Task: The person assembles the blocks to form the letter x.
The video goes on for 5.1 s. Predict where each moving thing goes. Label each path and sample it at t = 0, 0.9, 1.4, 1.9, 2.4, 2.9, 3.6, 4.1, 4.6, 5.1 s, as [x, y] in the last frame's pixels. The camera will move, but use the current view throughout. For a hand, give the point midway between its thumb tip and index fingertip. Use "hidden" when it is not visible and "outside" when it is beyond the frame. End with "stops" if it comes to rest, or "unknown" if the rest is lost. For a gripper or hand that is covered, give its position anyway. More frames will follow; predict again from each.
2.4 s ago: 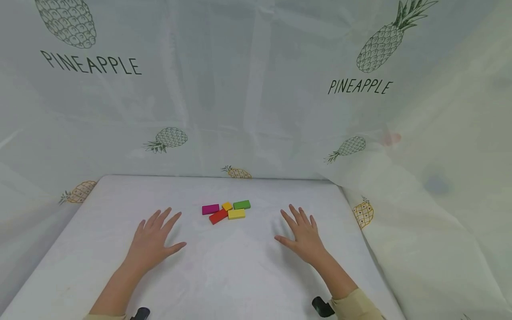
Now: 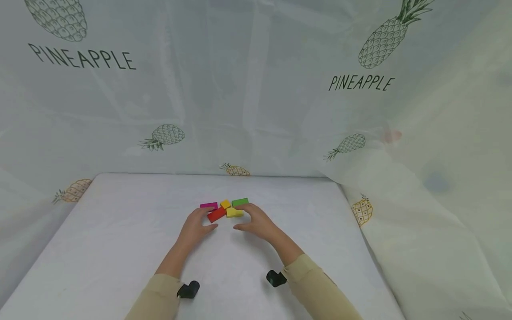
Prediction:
red rectangular block: [217, 214] [217, 214] [216, 213] [217, 214] [215, 213] [213, 216] [209, 224] [206, 232] [202, 238] [200, 243]
left hand: [215, 220] [214, 218] [213, 218] [213, 219] [211, 219] [208, 221] [205, 229] [202, 237] [199, 243] [195, 249]
right hand: [234, 220] [229, 221] [228, 222] [227, 221] [225, 219] [224, 218] [220, 220] [216, 229] [212, 234] [208, 239]

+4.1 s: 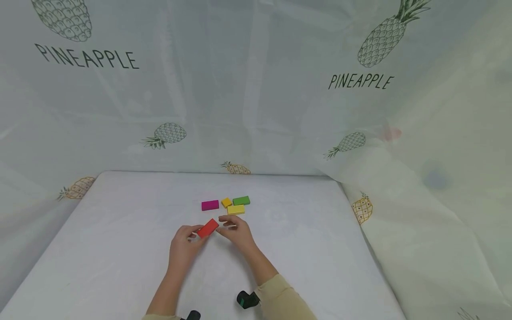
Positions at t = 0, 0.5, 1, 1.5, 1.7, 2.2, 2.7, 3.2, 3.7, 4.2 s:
red rectangular block: [207, 228] [204, 235] [201, 240] [198, 242] stops
left hand: [203, 234] [200, 240] [196, 246] [193, 249] [192, 250] stops
right hand: [217, 226] [214, 232] [209, 236] [207, 240] [206, 241] [205, 243] [204, 245] [203, 245] [203, 245] [215, 231]

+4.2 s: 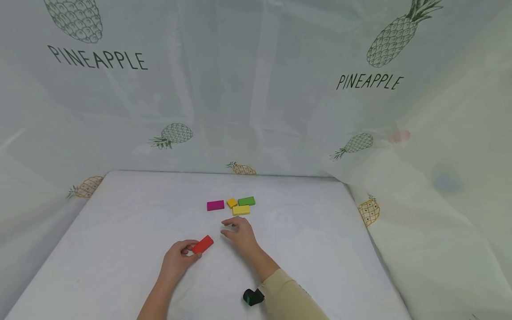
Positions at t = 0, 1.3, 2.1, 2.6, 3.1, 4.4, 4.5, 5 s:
small yellow cube block: [232, 203] [232, 203] [232, 202] [231, 202] [231, 201] [224, 216] [223, 218] [217, 225]
right hand: [221, 231] [230, 207] [230, 204] [230, 204] [229, 203] [223, 219] [222, 221] [215, 228]

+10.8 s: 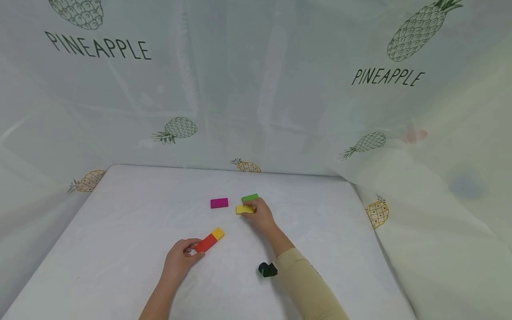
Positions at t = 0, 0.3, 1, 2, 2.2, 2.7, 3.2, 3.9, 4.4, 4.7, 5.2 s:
yellow rectangular block: [245, 210] [245, 210] [245, 210] [241, 212] [239, 214] [233, 220] [230, 222] stops
right hand: [242, 211] [243, 211] [243, 213] [239, 216] [237, 217] [231, 223] [228, 226] [227, 228] stops

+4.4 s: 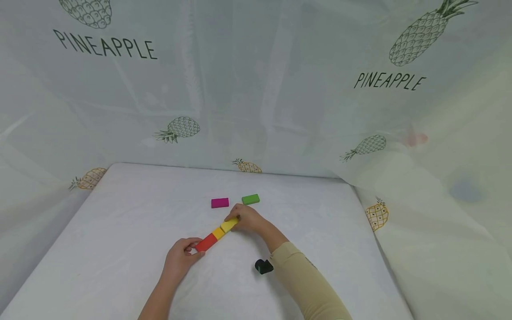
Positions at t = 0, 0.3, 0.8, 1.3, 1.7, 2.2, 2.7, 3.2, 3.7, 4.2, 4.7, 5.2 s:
right hand: [228, 229] [228, 228] [227, 229] [227, 229] [227, 229] [227, 229] [227, 225] [234, 213] [240, 207] [241, 206] stops

